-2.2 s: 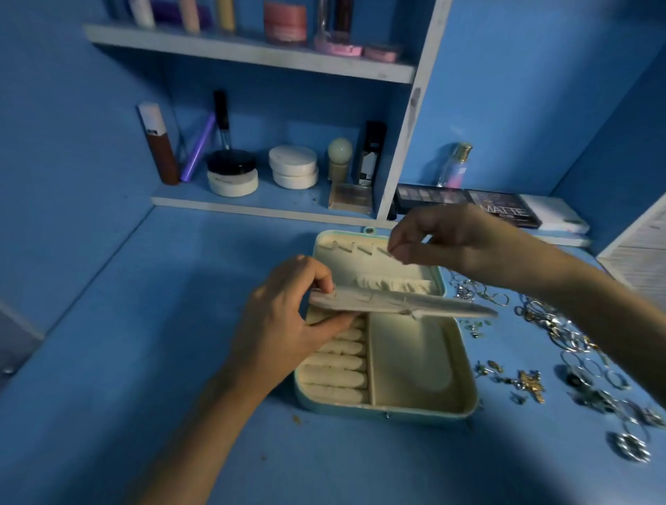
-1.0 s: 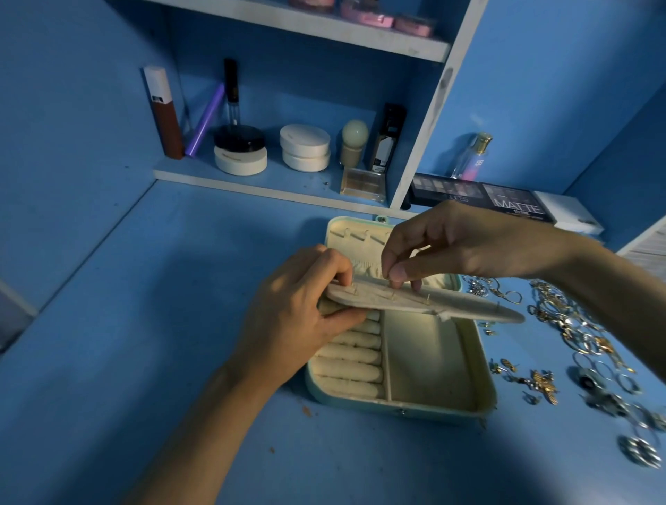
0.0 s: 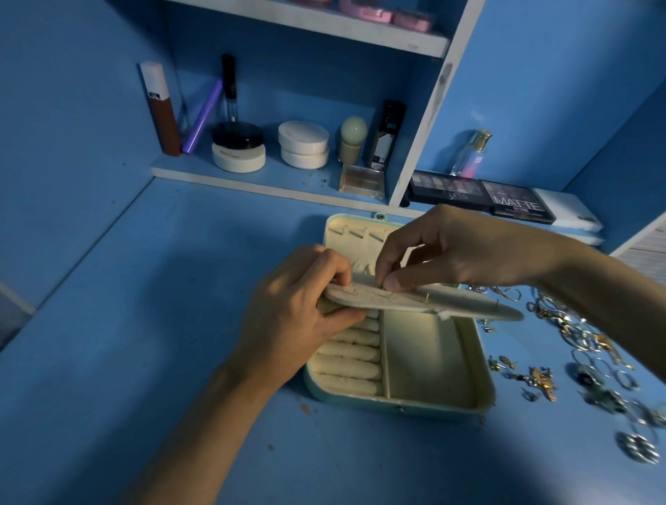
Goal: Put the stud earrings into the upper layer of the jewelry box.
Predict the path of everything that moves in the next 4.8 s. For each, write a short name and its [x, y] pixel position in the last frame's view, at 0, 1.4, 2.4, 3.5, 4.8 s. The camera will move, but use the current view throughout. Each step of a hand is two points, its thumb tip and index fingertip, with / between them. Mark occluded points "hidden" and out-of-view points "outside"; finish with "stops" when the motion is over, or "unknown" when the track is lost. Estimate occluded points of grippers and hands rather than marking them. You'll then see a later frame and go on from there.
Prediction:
cream perforated earring panel of the jewelry box: [421, 299] [424, 289] [410, 239] [407, 233] [409, 234]
gold butterfly earring: [541, 381] [541, 381] [541, 381] [544, 379] [535, 361]
left hand: [371, 296]/[340, 280] [373, 285]/[340, 270] [396, 237]/[350, 188] [395, 253]/[342, 182] [398, 254]/[347, 184]
right hand: [386, 283]/[375, 288] [430, 251]/[411, 253] [460, 260]/[446, 242] [543, 372]/[532, 370] [518, 349]/[515, 347]

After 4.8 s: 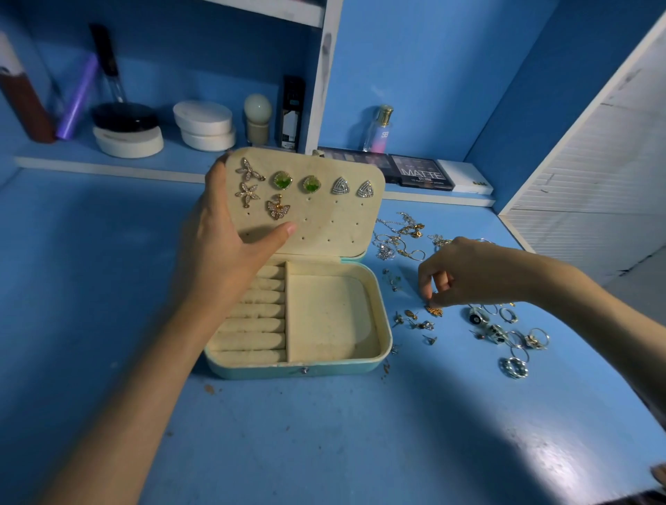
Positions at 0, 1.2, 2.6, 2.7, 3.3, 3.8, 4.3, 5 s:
gold butterfly earring: [434, 310] [428, 307] [303, 217] [300, 218] [299, 214] stops
left hand: [296, 224]/[238, 158] [297, 223]/[239, 157] [278, 200]/[240, 154] stops
right hand: [420, 302]/[418, 301] [428, 301]/[423, 303] [308, 218]/[314, 202] [305, 216]/[317, 200] [307, 211]/[314, 194] [305, 204]/[319, 185] [313, 200]/[314, 200] [316, 204]/[316, 203]

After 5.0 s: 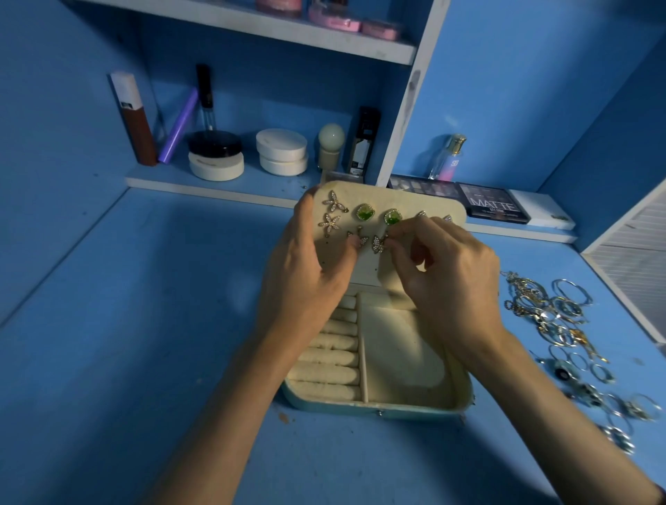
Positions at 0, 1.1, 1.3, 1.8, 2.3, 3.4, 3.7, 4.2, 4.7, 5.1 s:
cream perforated earring panel of the jewelry box: [386, 238] [381, 261] [383, 280] [373, 311] [387, 317] stops
gold butterfly earring: [379, 244] [383, 271] hidden hidden hidden hidden hidden hidden hidden hidden
left hand: [358, 231]/[328, 184] [383, 305]/[377, 282] [381, 313]/[377, 281] [380, 308]/[382, 288] [376, 320]/[374, 296] stops
right hand: [395, 238]/[395, 236] [401, 255]/[410, 224] [404, 275]/[412, 246] [439, 347]/[408, 288] [488, 282]/[471, 266] [463, 303]/[449, 301] [457, 303]/[454, 299] [462, 299]/[460, 299] [463, 301]/[449, 292] [458, 303]/[451, 300]

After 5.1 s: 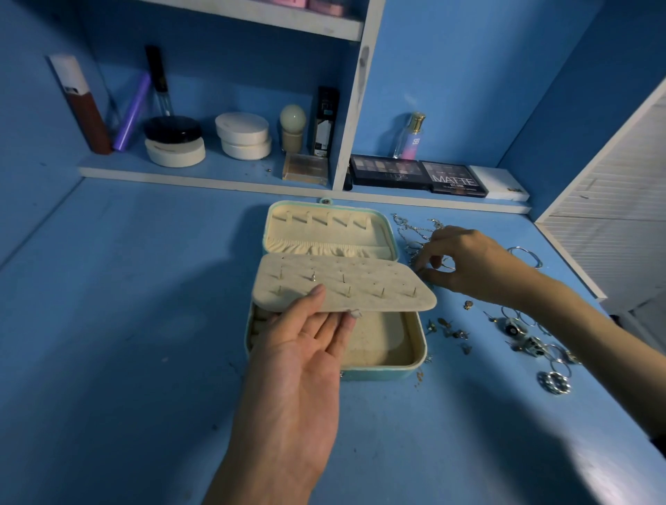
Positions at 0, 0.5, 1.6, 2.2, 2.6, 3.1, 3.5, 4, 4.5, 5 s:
tiny metal earring back: hidden [421, 272] [351, 261] [344, 277] [343, 279] [345, 278] [344, 279] [343, 281] [343, 278] [344, 271]
left hand: [327, 288]/[326, 265] [326, 288]/[325, 264] [326, 286]/[318, 258] [323, 286]/[314, 254] [325, 282]/[320, 259] [323, 283]/[318, 258] [322, 283]/[319, 258] [323, 288]/[324, 262] [321, 286]/[318, 265] [321, 277]/[323, 259]
right hand: [419, 273]/[412, 271] [427, 275]/[422, 273] [356, 260]/[348, 264] [350, 269]/[338, 275] [348, 273]/[341, 276] [351, 271]/[340, 276] [348, 272]/[339, 279] [348, 273]/[336, 279] [343, 274]/[342, 278] [347, 265]/[341, 273]

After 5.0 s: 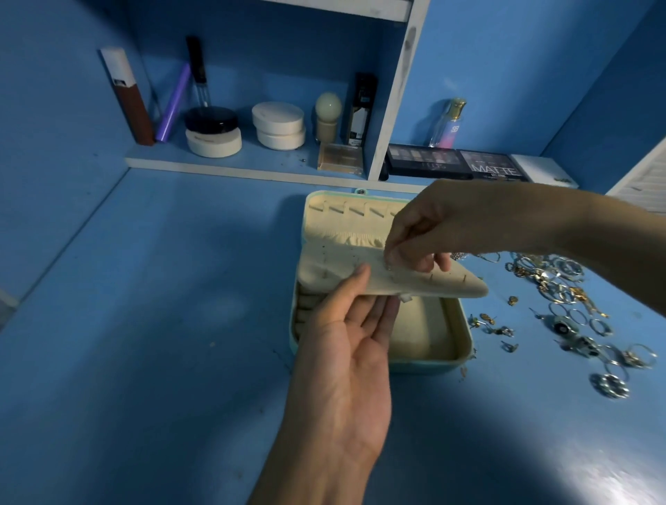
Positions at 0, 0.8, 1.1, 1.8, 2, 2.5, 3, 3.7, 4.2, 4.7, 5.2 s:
cream perforated earring panel of the jewelry box: [389, 270] [375, 240] [386, 210] [381, 201] stops
small gold oblong stud earring: [486, 318] [486, 318] [486, 318] [486, 318] [486, 318] [490, 316] [461, 270] [410, 203] stops
left hand: [369, 267]/[370, 249] [375, 255]/[377, 245] [326, 215]/[326, 191] [321, 207]/[319, 167] [320, 208]/[315, 166] [317, 208]/[314, 166] [319, 207]/[315, 164] [320, 209]/[322, 167] stops
right hand: [391, 256]/[384, 264] [432, 243]/[423, 236] [422, 171]/[425, 174] [466, 234]/[465, 236] [482, 297]/[475, 298] [485, 318]/[482, 317] [465, 269]/[459, 268] [417, 207]/[408, 210] [414, 200]/[415, 209] [433, 204]/[420, 205] [472, 252]/[467, 253]

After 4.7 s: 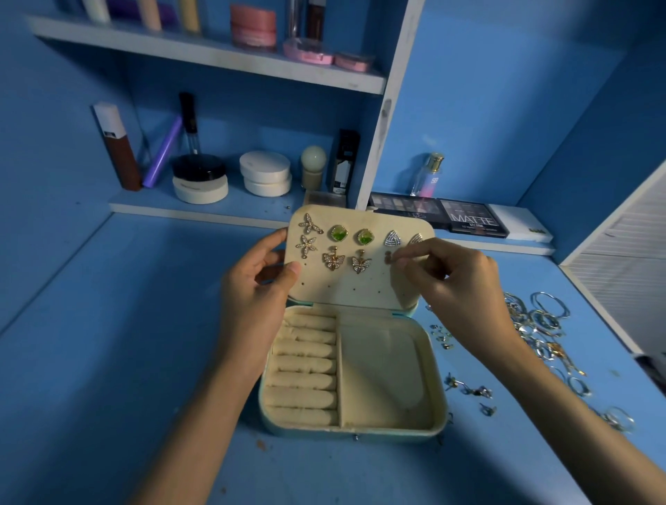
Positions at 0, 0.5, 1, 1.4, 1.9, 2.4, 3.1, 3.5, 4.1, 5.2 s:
cream perforated earring panel of the jewelry box: [358, 258] [357, 258] [358, 258] [358, 258] [358, 258] [358, 259] [357, 259] [360, 261] [361, 297] [360, 340]
tiny metal earring back: hidden hidden hidden hidden hidden [444, 325] [395, 213] [401, 224] [445, 307] [394, 327]
left hand: [300, 263]/[301, 227] [298, 263]/[301, 228] [297, 262]/[299, 228] [298, 262]/[300, 227] [298, 262]/[299, 227] [297, 263]/[298, 226] [297, 262]/[299, 225] [409, 301]/[410, 274] [386, 321]/[385, 300] [375, 356]/[382, 324]
right hand: [408, 261]/[396, 262] [449, 307]/[444, 309] [466, 324]/[453, 329] [452, 323]/[443, 327] [461, 323]/[444, 330] [449, 327]/[440, 327] [408, 213]/[403, 215] [412, 223]/[412, 226] [455, 312]/[446, 305] [399, 324]/[388, 328]

